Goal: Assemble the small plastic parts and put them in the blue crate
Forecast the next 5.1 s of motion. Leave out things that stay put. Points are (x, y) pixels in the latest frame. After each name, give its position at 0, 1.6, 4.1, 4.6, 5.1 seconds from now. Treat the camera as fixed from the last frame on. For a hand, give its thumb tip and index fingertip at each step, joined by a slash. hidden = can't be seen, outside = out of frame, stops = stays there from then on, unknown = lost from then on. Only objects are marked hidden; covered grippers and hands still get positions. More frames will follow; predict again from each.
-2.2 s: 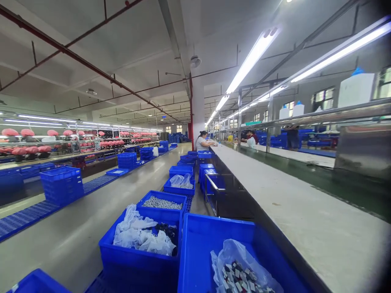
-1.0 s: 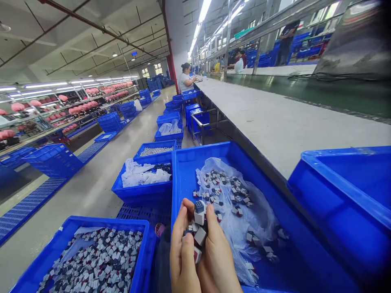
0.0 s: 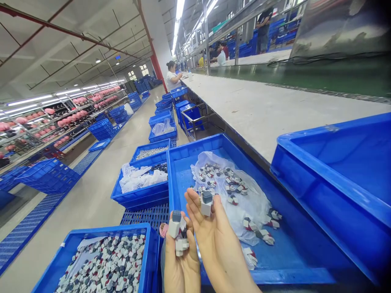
handful of small plastic parts: (179, 233) (151, 231) hidden hidden hidden
handful of small plastic parts: hidden hidden (188, 254) (190, 257) (170, 252)
left hand: (168, 230)/(176, 216) (147, 227)/(148, 221) (114, 289)/(119, 289) (156, 272)/(158, 263) (153, 243)/(158, 229)
right hand: (214, 194)/(192, 192) (201, 190)/(202, 190) (195, 267)/(180, 230) (196, 272)/(185, 258) (176, 258)/(158, 235)

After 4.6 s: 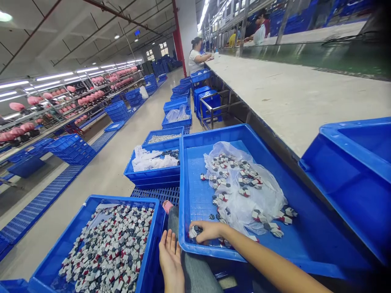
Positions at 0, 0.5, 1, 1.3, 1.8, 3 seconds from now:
handful of small plastic parts: (195, 232) (181, 222) (174, 211) (175, 219) (177, 223) (180, 238)
left hand: (164, 237)/(166, 231) (167, 211)/(171, 202) (158, 200)/(160, 186) (152, 201)/(159, 182) (155, 203)/(161, 186) (159, 215)/(168, 196)
right hand: (199, 245)/(190, 232) (186, 227)/(172, 206) (188, 219)/(180, 213) (187, 243)/(179, 227) (185, 251)/(178, 207) (202, 247)/(191, 222)

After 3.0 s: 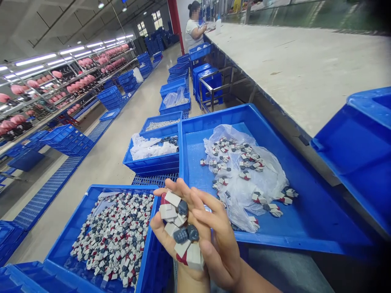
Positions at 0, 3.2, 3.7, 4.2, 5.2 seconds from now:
handful of small plastic parts: hidden (223, 146) (221, 155) (221, 159) (184, 192)
right hand: (205, 239)/(192, 214) (221, 148)/(226, 144) (221, 156)/(222, 153) (214, 157)/(215, 152) (201, 196)/(200, 190)

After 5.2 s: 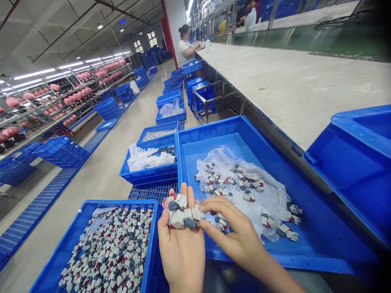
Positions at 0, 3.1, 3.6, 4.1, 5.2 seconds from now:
white and grey plastic part: hidden hidden hidden (189, 196) (181, 210)
right hand: (202, 219)/(201, 212) (209, 189)/(210, 181) (210, 184)/(207, 184) (197, 190)/(193, 186) (205, 193)/(202, 184)

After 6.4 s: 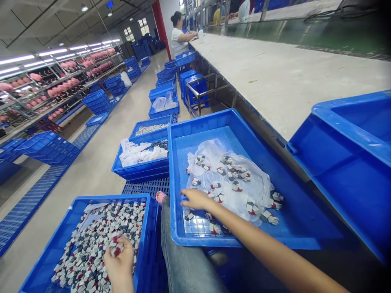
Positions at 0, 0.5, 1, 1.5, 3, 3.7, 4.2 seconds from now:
few small plastic parts: hidden hidden (196, 191) (184, 194) hidden hidden hidden
few small plastic parts: hidden hidden hidden hidden (211, 222) (179, 224) (189, 210)
left hand: (115, 244)/(119, 235) (151, 241)/(154, 235) unknown
right hand: (177, 201)/(177, 195) (172, 219)/(168, 207) (193, 198)/(192, 190) (189, 201)/(183, 191) (208, 238)/(207, 228) (180, 229)/(167, 216) (201, 195)/(188, 199)

